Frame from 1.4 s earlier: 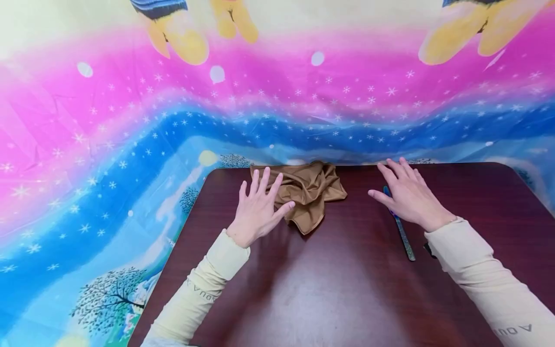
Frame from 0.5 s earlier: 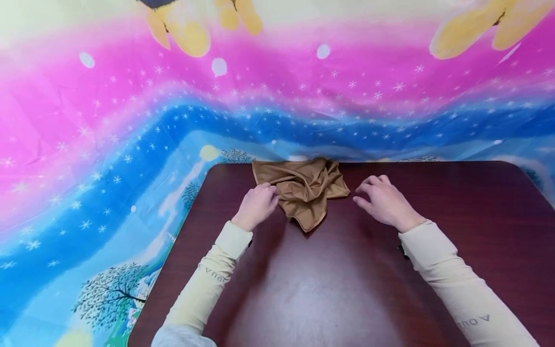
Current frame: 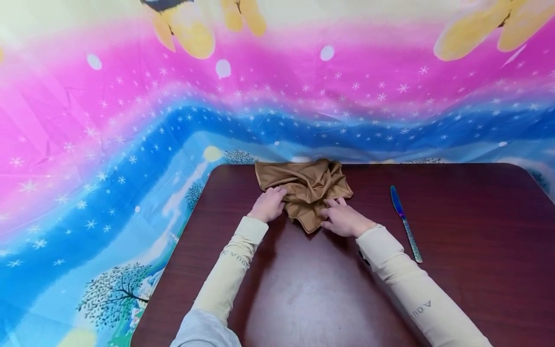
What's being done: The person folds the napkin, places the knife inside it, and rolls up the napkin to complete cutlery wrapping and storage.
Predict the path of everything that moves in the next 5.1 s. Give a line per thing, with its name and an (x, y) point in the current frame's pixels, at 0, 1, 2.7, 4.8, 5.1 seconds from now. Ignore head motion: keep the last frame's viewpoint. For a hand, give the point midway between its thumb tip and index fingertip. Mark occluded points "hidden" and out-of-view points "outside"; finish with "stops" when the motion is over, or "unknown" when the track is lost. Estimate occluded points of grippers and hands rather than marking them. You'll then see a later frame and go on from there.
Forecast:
brown cloth napkin: (307, 190) (304, 187) (294, 223) (308, 238) (307, 233)
left hand: (288, 199) (282, 185) (246, 228) (254, 215) (252, 201)
right hand: (324, 222) (348, 196) (362, 233) unknown

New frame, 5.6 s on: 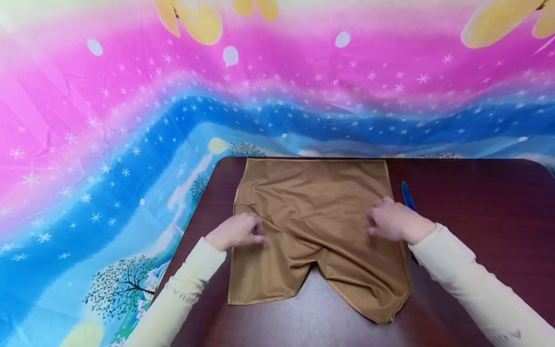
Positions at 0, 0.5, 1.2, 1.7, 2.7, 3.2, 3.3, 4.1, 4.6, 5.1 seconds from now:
brown cloth napkin: (317, 228) (316, 226) (319, 231) (322, 232) (321, 243) (318, 238) (318, 238) (318, 237) (319, 238) (320, 240)
left hand: (264, 239) (264, 272) (254, 283) (256, 286) (261, 269) stops
right hand: (373, 231) (375, 265) (381, 283) (382, 295) (390, 296) (394, 294) (393, 293) (399, 292) (400, 305) (399, 304)

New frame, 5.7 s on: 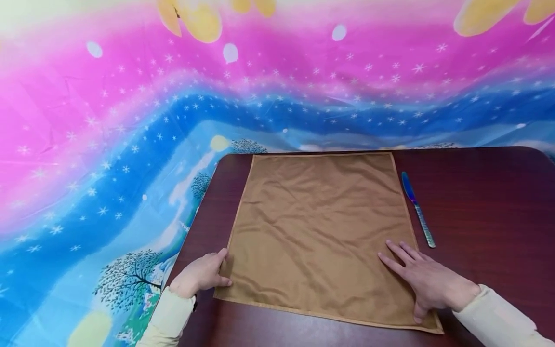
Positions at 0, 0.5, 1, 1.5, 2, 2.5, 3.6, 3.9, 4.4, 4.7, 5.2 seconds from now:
left hand: (232, 276) (225, 287) (227, 287) (226, 288) (225, 287) (224, 285) (225, 277) (228, 271) (239, 257) (245, 250) (253, 242)

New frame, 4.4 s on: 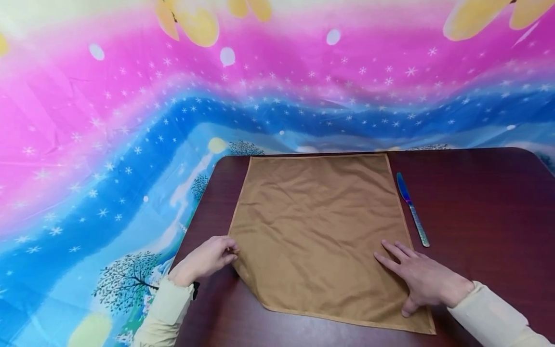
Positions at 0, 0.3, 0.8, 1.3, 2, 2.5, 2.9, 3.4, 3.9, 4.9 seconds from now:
left hand: (237, 257) (243, 251) (251, 242) (257, 235) (267, 225) (270, 220) (273, 215) (278, 211) (282, 209) (287, 207)

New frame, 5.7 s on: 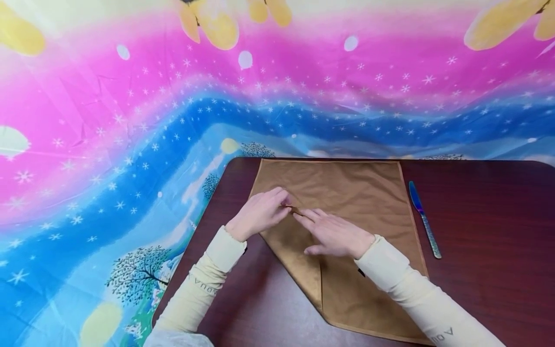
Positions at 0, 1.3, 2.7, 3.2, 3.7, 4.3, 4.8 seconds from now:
brown cloth napkin: (338, 237) (341, 238) (349, 230) (353, 228) (356, 223) (360, 220) (364, 217)
left hand: (291, 211) (298, 252) (318, 247) (322, 243) (326, 238) (330, 231) (331, 228)
right hand: (302, 233) (320, 218) (348, 196) (359, 189) (369, 182) (376, 176) (383, 170)

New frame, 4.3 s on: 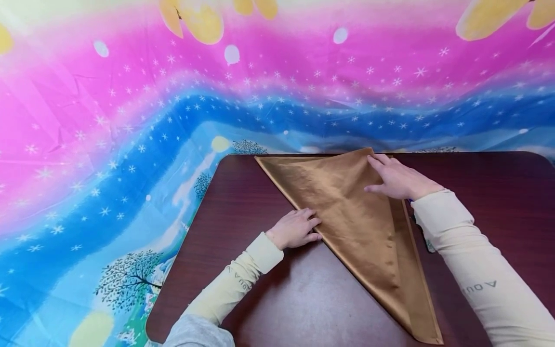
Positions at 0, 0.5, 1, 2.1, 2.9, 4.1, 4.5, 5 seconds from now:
right hand: (368, 172) (376, 166) (382, 161) (383, 170) (388, 167) (385, 196) (383, 198) (380, 202)

